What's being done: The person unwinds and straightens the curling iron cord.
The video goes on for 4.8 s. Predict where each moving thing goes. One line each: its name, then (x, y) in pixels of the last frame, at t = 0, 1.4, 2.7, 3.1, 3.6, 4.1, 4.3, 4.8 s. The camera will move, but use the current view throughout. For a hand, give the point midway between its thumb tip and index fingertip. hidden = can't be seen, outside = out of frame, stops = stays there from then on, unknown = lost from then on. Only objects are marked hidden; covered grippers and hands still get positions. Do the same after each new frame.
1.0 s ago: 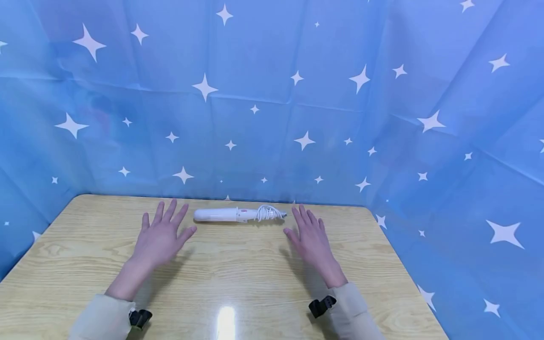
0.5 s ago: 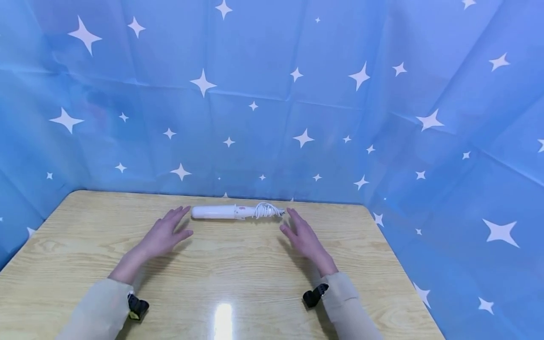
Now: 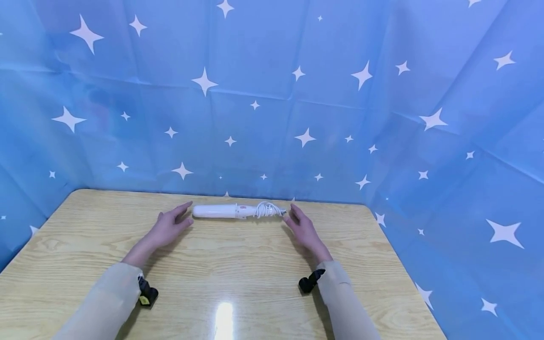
right hand: (295, 210) (287, 211) (293, 213) (297, 213) (304, 212) (303, 218) (301, 219) (299, 222)

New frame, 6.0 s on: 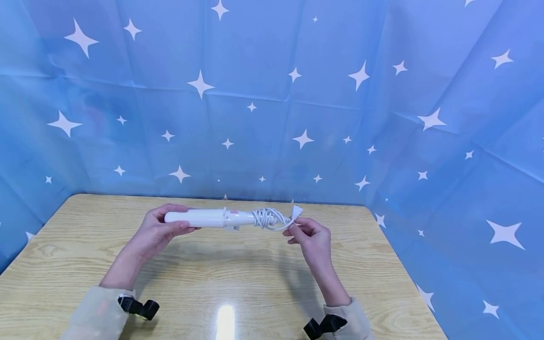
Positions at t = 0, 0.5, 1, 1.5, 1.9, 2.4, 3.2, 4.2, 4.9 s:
white curling iron with cord: (224, 218) (223, 219) (222, 222) (218, 222) (213, 221) (213, 223) (213, 225) (208, 225) (202, 230)
left hand: (194, 217) (192, 220) (192, 221) (187, 223) (182, 223) (183, 225) (182, 228) (176, 228) (169, 231)
right hand: (297, 224) (301, 220) (308, 220) (319, 215) (321, 222) (311, 230) (288, 220) (288, 229) (302, 232)

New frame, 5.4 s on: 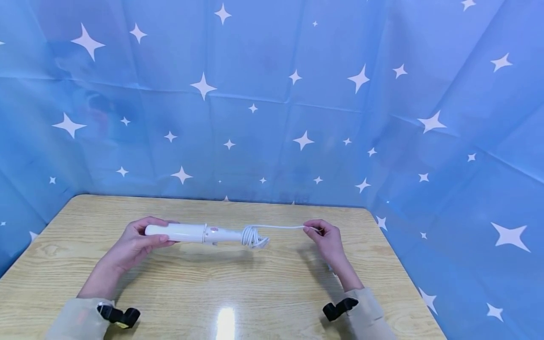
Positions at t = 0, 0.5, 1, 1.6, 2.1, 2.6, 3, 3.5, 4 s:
white curling iron with cord: (206, 234) (203, 233) (203, 234) (203, 235) (203, 235) (202, 236) (198, 232) (197, 230) (193, 224)
left hand: (174, 232) (172, 232) (172, 234) (171, 235) (172, 235) (170, 236) (165, 234) (164, 233) (158, 229)
right hand: (311, 227) (311, 228) (296, 227) (273, 226) (273, 234) (288, 226) (298, 228) (296, 233) (294, 246)

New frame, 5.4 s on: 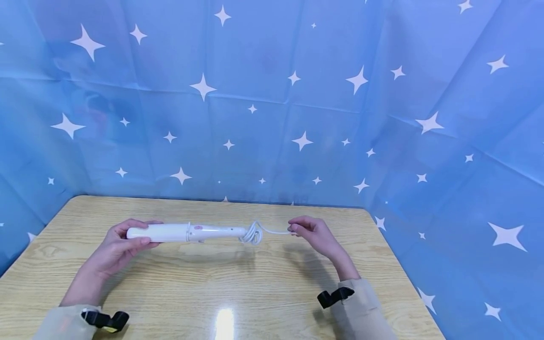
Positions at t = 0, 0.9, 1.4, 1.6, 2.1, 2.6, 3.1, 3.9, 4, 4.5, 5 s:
white curling iron with cord: (189, 232) (187, 233) (184, 230) (183, 228) (181, 226) (181, 223) (180, 225) (179, 227) (179, 227) (176, 227) (171, 228)
left hand: (154, 234) (153, 234) (150, 234) (148, 233) (147, 231) (147, 229) (146, 230) (142, 233) (142, 233) (138, 234) (132, 234)
right hand: (297, 225) (277, 232) (290, 229) (292, 227) (298, 221) (287, 225) (274, 228) (273, 237) (275, 236) (285, 233) (288, 234)

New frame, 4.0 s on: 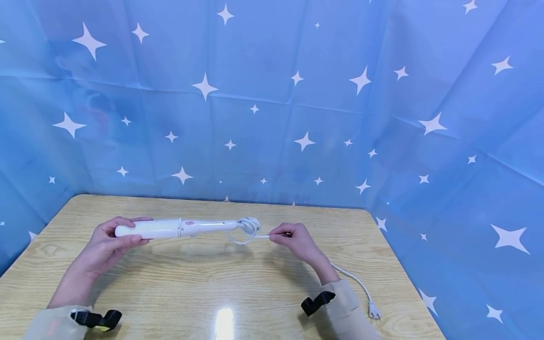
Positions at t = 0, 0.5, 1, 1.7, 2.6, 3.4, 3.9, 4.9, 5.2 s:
white curling iron with cord: (180, 228) (178, 227) (173, 228) (170, 229) (166, 225) (170, 223) (163, 222) (153, 227) (151, 223)
left hand: (143, 233) (139, 234) (133, 234) (128, 234) (126, 229) (131, 227) (122, 228) (111, 231) (109, 230)
right hand: (276, 237) (286, 234) (290, 235) (296, 234) (279, 233) (258, 251) (269, 253) (308, 227) (303, 228)

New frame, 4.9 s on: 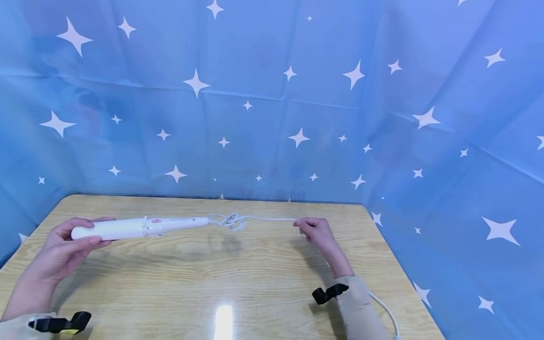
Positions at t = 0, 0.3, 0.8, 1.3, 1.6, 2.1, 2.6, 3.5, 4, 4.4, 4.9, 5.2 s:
white curling iron with cord: (145, 227) (143, 223) (145, 222) (146, 224) (145, 223) (147, 223) (136, 222) (120, 219) (124, 221) (128, 222) (130, 220) (125, 221)
left hand: (103, 232) (100, 231) (101, 229) (102, 230) (102, 230) (104, 230) (93, 230) (75, 228) (79, 229) (84, 227) (87, 225) (82, 226)
right hand: (304, 224) (298, 225) (289, 226) (269, 227) (261, 229) (243, 241) (262, 221) (278, 222) (271, 227) (260, 228) (252, 232) (264, 221)

